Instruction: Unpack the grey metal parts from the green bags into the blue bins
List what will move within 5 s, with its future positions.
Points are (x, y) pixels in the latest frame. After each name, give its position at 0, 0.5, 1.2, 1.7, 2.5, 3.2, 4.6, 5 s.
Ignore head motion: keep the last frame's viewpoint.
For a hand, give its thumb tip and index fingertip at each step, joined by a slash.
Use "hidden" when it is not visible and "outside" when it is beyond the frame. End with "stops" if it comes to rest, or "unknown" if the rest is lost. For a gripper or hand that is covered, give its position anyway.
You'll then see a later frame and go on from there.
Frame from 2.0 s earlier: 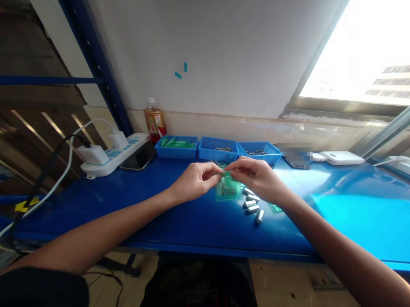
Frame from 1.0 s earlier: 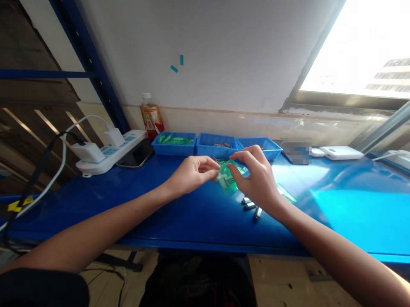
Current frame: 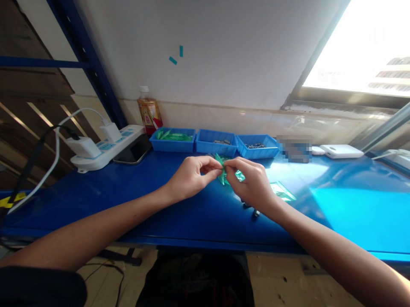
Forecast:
left hand: (224, 172)/(223, 170) (224, 173)/(224, 171) (224, 172)/(225, 171) (223, 173)/(224, 173) (220, 176)/(224, 176) (220, 173)/(223, 174) (218, 165)/(215, 151) (222, 170)/(221, 171)
right hand: (228, 168)/(221, 170) (228, 168)/(223, 173) (228, 165)/(225, 172) (229, 171)/(224, 171) (228, 174)/(224, 170) (227, 171)/(222, 170) (222, 172)/(221, 169) (227, 165)/(225, 161)

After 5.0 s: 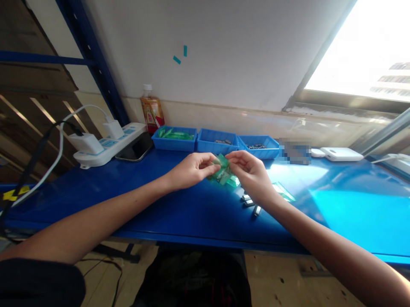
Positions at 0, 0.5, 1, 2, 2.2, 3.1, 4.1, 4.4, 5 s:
small translucent green plastic bag: (221, 168) (223, 161) (224, 163) (218, 160) (216, 160) (215, 151) (223, 160) (224, 160) (197, 133)
left hand: (224, 169)/(222, 171) (223, 173)/(220, 178) (225, 176)/(220, 182) (208, 149)/(220, 150) (212, 149)/(217, 146) (212, 151)/(208, 147) (225, 166)/(214, 162) (225, 168)/(215, 163) (193, 137)/(189, 134)
right hand: (228, 165)/(227, 160) (233, 160)/(235, 152) (231, 166)/(237, 159) (229, 167)/(228, 171) (228, 168)/(225, 170) (222, 169)/(221, 159) (230, 161)/(236, 164) (234, 159)/(235, 164) (230, 162)/(238, 170)

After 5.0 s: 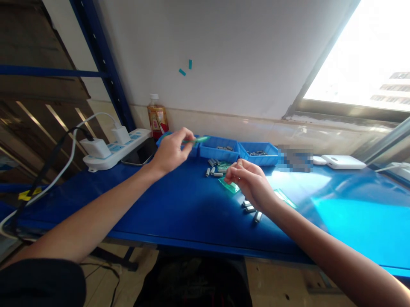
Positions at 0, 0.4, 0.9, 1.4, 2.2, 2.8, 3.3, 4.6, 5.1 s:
small translucent green plastic bag: (199, 140) (181, 139) hidden hidden hidden hidden hidden hidden hidden
small grey metal part: hidden hidden hidden (215, 174) (220, 177) (220, 172) (219, 174) (230, 149) hidden
left hand: (195, 143)/(192, 141) (176, 140)/(179, 138) (215, 174)/(222, 177) (212, 175)/(222, 174) (215, 181)/(218, 177) (220, 177)/(219, 177) (219, 177)/(220, 173) (217, 180)/(216, 177) (216, 170)/(215, 172)
right hand: (230, 168)/(238, 176) (227, 171)/(226, 159) (222, 187)/(209, 175) (226, 182)/(216, 175) (228, 177)/(229, 177) (222, 178)/(222, 174) (223, 175)/(222, 180) (235, 152)/(237, 151) (233, 153)/(236, 147)

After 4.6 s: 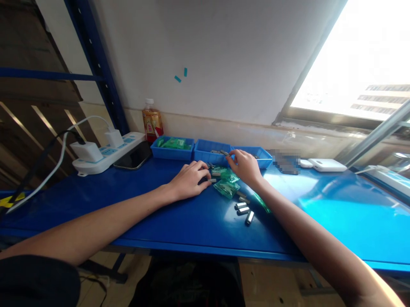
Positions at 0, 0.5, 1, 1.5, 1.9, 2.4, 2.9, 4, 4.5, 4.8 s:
small grey metal part: (213, 181) (213, 175) (211, 173) stops
left hand: (211, 183)/(210, 180) (210, 174)/(209, 176) (209, 168)/(209, 174) (212, 173)/(212, 172) (212, 174)/(213, 169) (210, 172)/(212, 175) (212, 176)/(213, 175) (210, 171)/(208, 178) (211, 174)/(212, 172) (210, 171)/(211, 175)
right hand: (228, 156)/(230, 155) (227, 157)/(229, 151) (210, 178)/(211, 173) (214, 173)/(214, 174) (215, 174)/(214, 173) (214, 175)/(214, 173) (214, 175)/(214, 176) (215, 176)/(213, 172) stops

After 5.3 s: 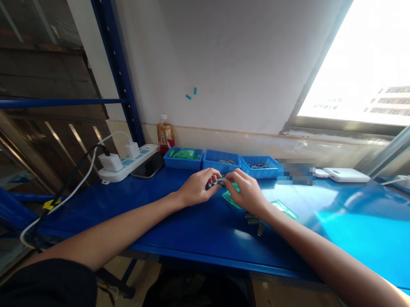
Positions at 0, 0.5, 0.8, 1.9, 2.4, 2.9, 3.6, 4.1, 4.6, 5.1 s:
small grey metal part: (220, 181) (222, 180) (221, 181) (223, 178) (227, 164) hidden hidden hidden hidden hidden
left hand: (220, 186)/(221, 179) (220, 182)/(221, 182) (220, 183)/(221, 179) (219, 180)/(221, 180) (215, 181)/(215, 177) (203, 189)/(207, 184) (208, 185)/(206, 184) (212, 180)/(212, 183) (215, 183)/(215, 181) (216, 185)/(217, 182)
right hand: (225, 181)/(225, 182) (224, 183)/(222, 179) (224, 182)/(223, 182) (224, 183)/(223, 178) (229, 168)/(230, 167) (238, 171)/(233, 161) (231, 189)/(218, 186) (218, 187)/(216, 180) (218, 187)/(219, 186) (218, 187)/(220, 186)

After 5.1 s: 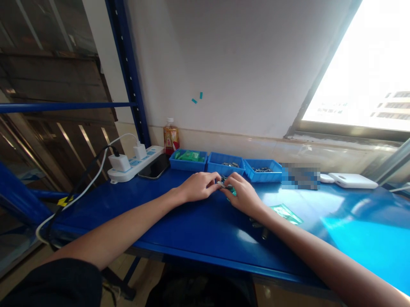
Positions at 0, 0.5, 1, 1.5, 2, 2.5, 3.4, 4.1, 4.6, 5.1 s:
right hand: (223, 189)/(225, 188) (227, 186)/(226, 187) (225, 186)/(225, 185) (226, 183)/(227, 189) (226, 184)/(226, 189) (226, 184)/(227, 192) (231, 177)/(229, 189) (228, 181)/(227, 191) (225, 188)/(224, 185) (226, 184)/(226, 186)

